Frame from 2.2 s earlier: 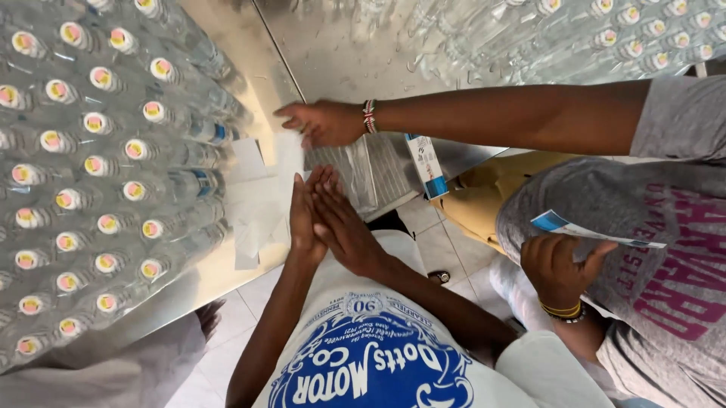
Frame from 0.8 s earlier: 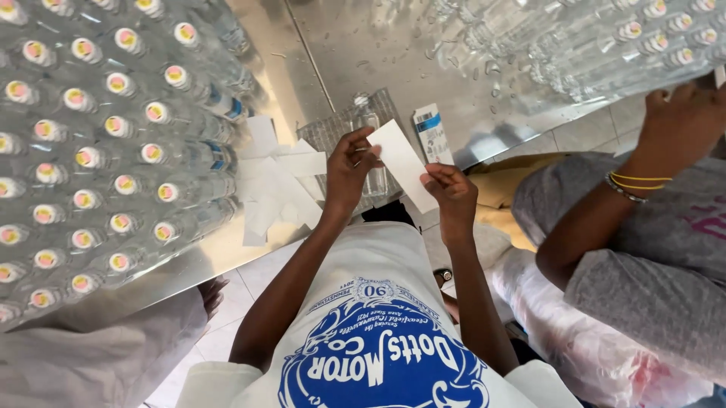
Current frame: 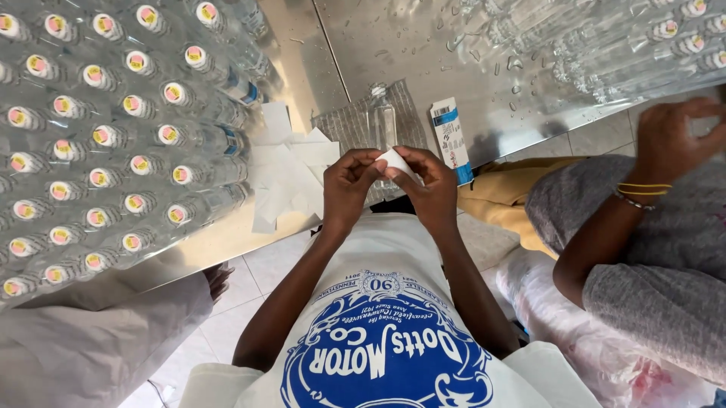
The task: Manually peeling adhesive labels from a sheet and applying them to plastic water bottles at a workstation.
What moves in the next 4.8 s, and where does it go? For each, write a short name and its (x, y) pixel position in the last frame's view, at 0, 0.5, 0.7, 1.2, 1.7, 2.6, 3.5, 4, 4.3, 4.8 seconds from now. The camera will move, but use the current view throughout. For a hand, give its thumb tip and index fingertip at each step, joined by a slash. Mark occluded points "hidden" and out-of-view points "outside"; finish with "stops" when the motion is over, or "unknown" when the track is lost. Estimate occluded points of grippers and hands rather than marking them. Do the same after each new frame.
blue and white adhesive label: (396, 164) (429, 158) (425, 160) (391, 169) (390, 179) (388, 195) (373, 193) (365, 184) (363, 187) (446, 141)
white backing paper strip: hidden hidden hidden hidden hidden hidden hidden hidden (359, 186) (276, 172)
left hand: (382, 163)/(382, 153) (407, 195)/(395, 164) (388, 187)/(381, 168) (387, 181)/(376, 159) (373, 175)/(372, 165) (378, 182)/(371, 175) (364, 169)/(351, 151) (383, 189)/(381, 156) (342, 165)/(362, 157) (249, 206)/(247, 197)
right hand: (388, 171)/(398, 150) (433, 140)/(446, 119) (454, 131)/(473, 128) (380, 179)/(388, 155) (379, 185)/(382, 160) (397, 171)/(388, 170) (392, 173)/(396, 166) (373, 186)/(376, 174) (376, 182)/(374, 172) (475, 144)/(477, 134)

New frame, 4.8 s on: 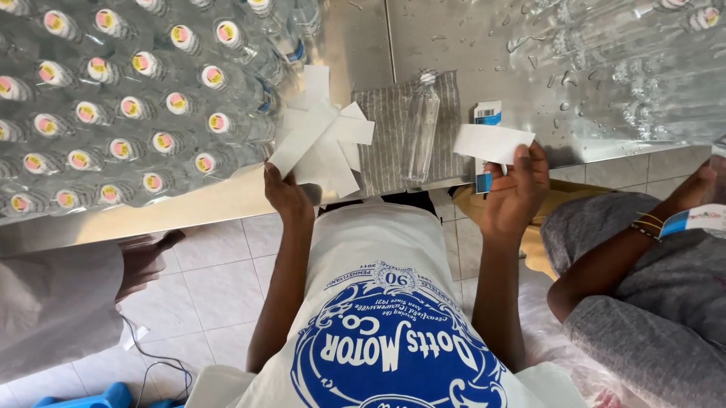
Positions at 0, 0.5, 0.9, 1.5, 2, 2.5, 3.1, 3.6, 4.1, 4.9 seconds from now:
clear plastic water bottle: (421, 130) (421, 130) (421, 130) (421, 130) (421, 130) (421, 130) (424, 133) (335, 149) (370, 141) (454, 144)
blue and white adhesive label: (493, 143) (422, 154) (403, 136) (421, 160) (419, 161) (418, 164) (440, 167) (387, 161) (406, 168) (406, 118)
left hand: (269, 167)/(268, 158) (414, 182)/(411, 151) (380, 153)/(379, 137) (407, 156)/(399, 156) (408, 154)/(399, 157) (407, 158)/(398, 162) (408, 159)/(394, 137) (357, 127)/(329, 111) (405, 147)/(368, 112) (411, 174)/(409, 149)
right hand: (525, 152)/(527, 143) (431, 173)/(437, 154) (425, 185)/(416, 177) (434, 162)/(434, 170) (430, 163)/(429, 175) (430, 166)/(429, 173) (431, 180)/(444, 160) (405, 182)/(448, 153) (402, 169)/(411, 129) (428, 149)/(467, 121)

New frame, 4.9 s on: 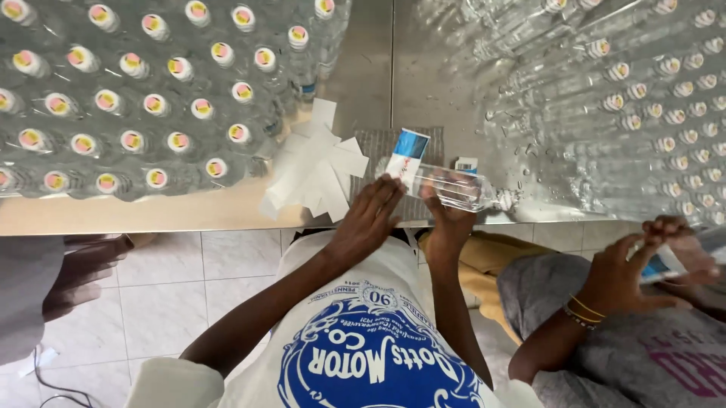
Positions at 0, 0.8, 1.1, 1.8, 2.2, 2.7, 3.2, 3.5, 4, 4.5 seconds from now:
clear plastic water bottle: (449, 188) (386, 170) (370, 63) (351, 30) (351, 30) hidden hidden hidden hidden hidden
clear plastic water bottle: hidden hidden hidden hidden hidden hidden hidden hidden (506, 42) (425, 159)
blue and white adhesive label: (405, 161) (358, 174) (356, 84) hidden hidden hidden hidden hidden hidden hidden
blue and white adhesive label: hidden hidden hidden hidden (457, 199) (416, 200) (366, 208) (366, 207) (375, 202) (377, 199)
left hand: (403, 211)/(406, 187) (371, 190)/(354, 155) (330, 194)/(310, 167) (364, 213)/(364, 195) (397, 228)/(402, 214) (394, 210)/(385, 177) (347, 189)/(349, 179) (346, 191)/(345, 184) (357, 189)/(357, 181) (357, 184)/(359, 174)
right hand: (421, 190)/(456, 172) (374, 192)/(379, 146) (357, 83)/(382, 44) (494, 203)/(498, 185) (440, 211)/(447, 205) (434, 214)/(433, 209) (471, 109)/(497, 99) (472, 47)/(503, 55) (471, 46)/(495, 52) (396, 186)/(414, 187)

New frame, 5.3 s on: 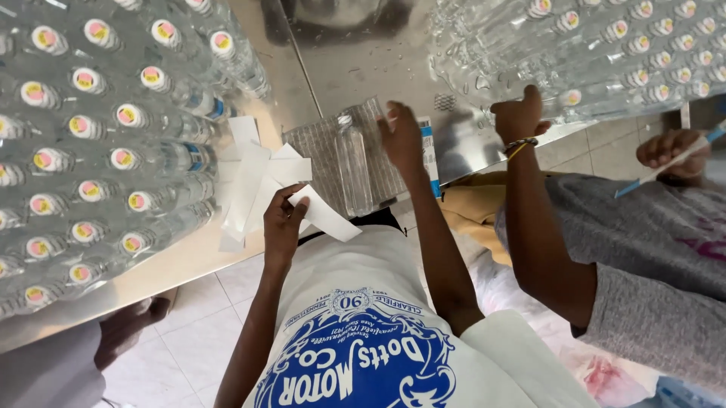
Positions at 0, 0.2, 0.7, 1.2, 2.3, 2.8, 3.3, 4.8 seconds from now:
blue and white adhesive label: (326, 214) (329, 211) (346, 186) (350, 201) (345, 200) (351, 209) (340, 194) (287, 217)
left hand: (302, 201)/(300, 187) (307, 196)/(302, 184) (330, 187)/(327, 173) (333, 195)/(332, 186) (336, 193)/(335, 184) (343, 192)/(348, 185) (312, 178)/(315, 167) (281, 200)/(270, 183)
right hand: (377, 120)/(388, 106) (376, 124)/(374, 113) (336, 198)/(344, 167) (338, 202)/(338, 180) (344, 186)/(347, 179) (354, 185)/(352, 185) (375, 197)/(371, 201) (312, 206)/(304, 203)

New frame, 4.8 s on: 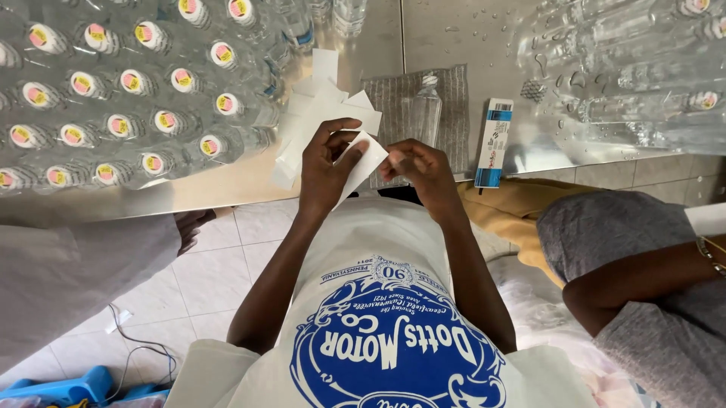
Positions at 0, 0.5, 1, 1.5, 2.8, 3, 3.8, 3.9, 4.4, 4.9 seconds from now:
blue and white adhesive label: (362, 163) (386, 149) (390, 149) (392, 142) (395, 149) (395, 149) (394, 140) (393, 140) (399, 142) (391, 146)
left hand: (362, 144)/(355, 124) (382, 159)/(385, 144) (371, 151)/(383, 147) (385, 157)/(389, 147) (377, 155)/(383, 153) (376, 152)/(384, 155) (380, 154)/(387, 147) (381, 155)/(387, 147) (376, 150)/(380, 142) (380, 145)/(391, 143)
right hand: (391, 158)/(381, 154) (398, 156)/(394, 153) (392, 163)/(389, 157) (396, 157)/(391, 152) (394, 152)/(390, 151) (393, 154)/(391, 151) (396, 148)/(394, 146) (396, 148)/(395, 145) (409, 148)/(404, 144) (393, 154)/(392, 148)

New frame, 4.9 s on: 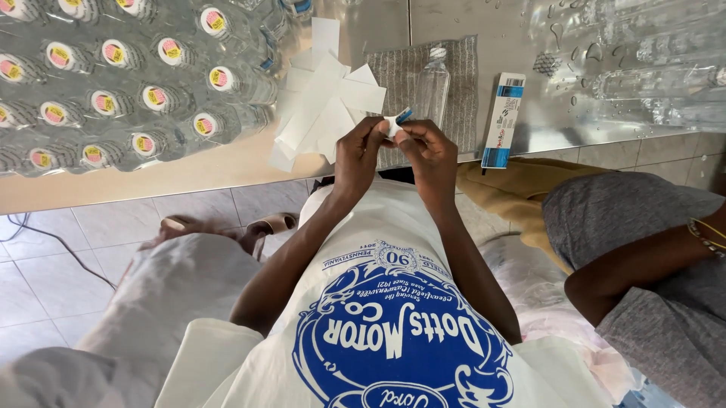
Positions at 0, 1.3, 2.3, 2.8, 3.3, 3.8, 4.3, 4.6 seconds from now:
blue and white adhesive label: (397, 124) (416, 124) (422, 156) (455, 136) (436, 144) (428, 144) stops
white backing paper strip: (389, 127) (313, 141) stops
left hand: (385, 123)/(396, 120) (408, 164)/(397, 122) (421, 159)/(423, 126) (416, 155)/(413, 126) (428, 142)/(417, 149) (419, 141)/(411, 146) stops
right hand: (399, 132)/(398, 126) (422, 142)/(423, 136) (448, 159)/(445, 144) (470, 137)/(472, 142) (449, 144)/(446, 153) (441, 141)/(440, 147) (441, 144)/(439, 150) (432, 142)/(439, 140)

